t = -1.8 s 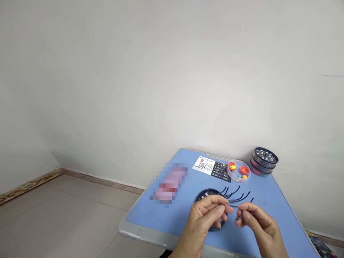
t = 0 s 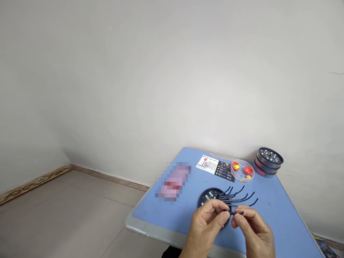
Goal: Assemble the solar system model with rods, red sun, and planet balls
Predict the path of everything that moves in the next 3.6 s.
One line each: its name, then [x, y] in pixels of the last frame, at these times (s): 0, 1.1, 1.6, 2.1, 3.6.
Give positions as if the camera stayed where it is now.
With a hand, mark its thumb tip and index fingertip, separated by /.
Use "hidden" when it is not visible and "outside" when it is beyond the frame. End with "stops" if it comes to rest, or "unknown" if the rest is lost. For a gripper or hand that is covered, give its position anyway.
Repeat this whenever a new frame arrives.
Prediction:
short black rod: [232, 213] [225, 200] [224, 191] stops
left hand: [230, 211]/[228, 213] [221, 201]/[222, 201] [221, 193]/[223, 192] [220, 194]/[222, 194] [221, 197]/[221, 197]
right hand: [237, 215]/[236, 219] [230, 202]/[226, 200] [231, 191]/[228, 189] [231, 191]/[226, 188] [227, 192]/[221, 191]

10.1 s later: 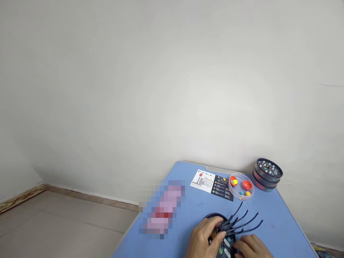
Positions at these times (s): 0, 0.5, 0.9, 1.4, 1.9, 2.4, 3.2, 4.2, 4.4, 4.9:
red sun half shell: [233, 180] [233, 180] [233, 180] [233, 179] [238, 179] [241, 176] [236, 176] [226, 188] [228, 191] [225, 191]
red sun half shell: [247, 185] [247, 185] [247, 185] hidden hidden hidden hidden [243, 182] [243, 190] [241, 189]
yellow planet ball: [235, 182] [235, 182] [235, 182] [235, 183] [240, 181] [243, 182] hidden [234, 188] stops
left hand: [220, 233]/[225, 223] [222, 235]/[229, 226] [223, 237]/[228, 224] [220, 239]/[225, 223] [219, 231]/[223, 218] [232, 193]/[234, 186] [242, 183]/[242, 176] [232, 197]/[230, 183] [234, 199]/[232, 184] [230, 192]/[229, 185]

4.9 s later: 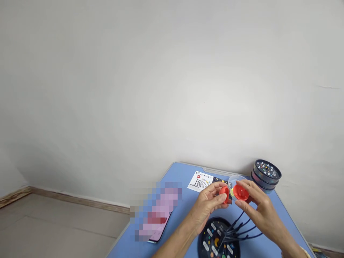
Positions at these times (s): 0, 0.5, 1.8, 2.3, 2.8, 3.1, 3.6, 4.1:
red sun half shell: [241, 192] [240, 196] [235, 204] [234, 202] [243, 200] [240, 201] stops
left hand: [229, 195]/[228, 188] [233, 204]/[233, 189] [230, 203]/[230, 190] [230, 204]/[230, 191] [231, 207]/[230, 190] [234, 212]/[232, 191] [231, 210]/[230, 190] [233, 212]/[232, 191]
right hand: [237, 199]/[234, 184] [239, 196]/[234, 198] [230, 211]/[233, 201] [235, 208]/[233, 193] [244, 206]/[237, 187] [243, 208]/[237, 189] [240, 210]/[238, 190] [239, 211]/[236, 191]

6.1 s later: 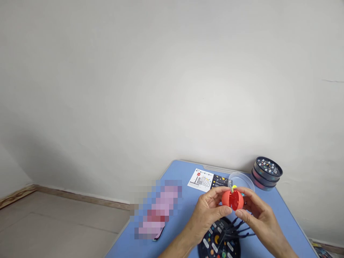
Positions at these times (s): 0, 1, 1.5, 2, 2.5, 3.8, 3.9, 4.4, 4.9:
left hand: [234, 210]/[232, 191] [235, 215]/[232, 191] [235, 219]/[232, 194] [237, 221]/[231, 195] [237, 219]/[231, 194] [237, 218]/[232, 194] [237, 218]/[232, 194] [236, 217]/[231, 193] [231, 203]/[231, 191]

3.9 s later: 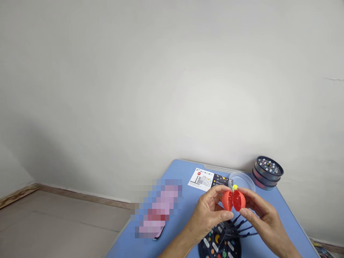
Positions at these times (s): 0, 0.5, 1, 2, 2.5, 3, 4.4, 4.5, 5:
red sun half shell: [239, 201] [239, 201] [238, 203] [239, 202] [238, 203] [237, 207] [238, 211] [236, 211] [238, 204]
left hand: [238, 218]/[233, 193] [237, 217]/[232, 193] [232, 203]/[232, 190] [236, 217]/[234, 192] [237, 217]/[235, 194] [239, 218]/[234, 195] [228, 196]/[232, 192] [229, 196]/[234, 194] [230, 200]/[234, 189]
right hand: [241, 208]/[237, 190] [240, 208]/[237, 190] [238, 209]/[234, 192] [239, 210]/[237, 190] [237, 212]/[234, 194] [236, 218]/[233, 197] [238, 221]/[233, 199] [237, 222]/[232, 199] [238, 213]/[234, 193]

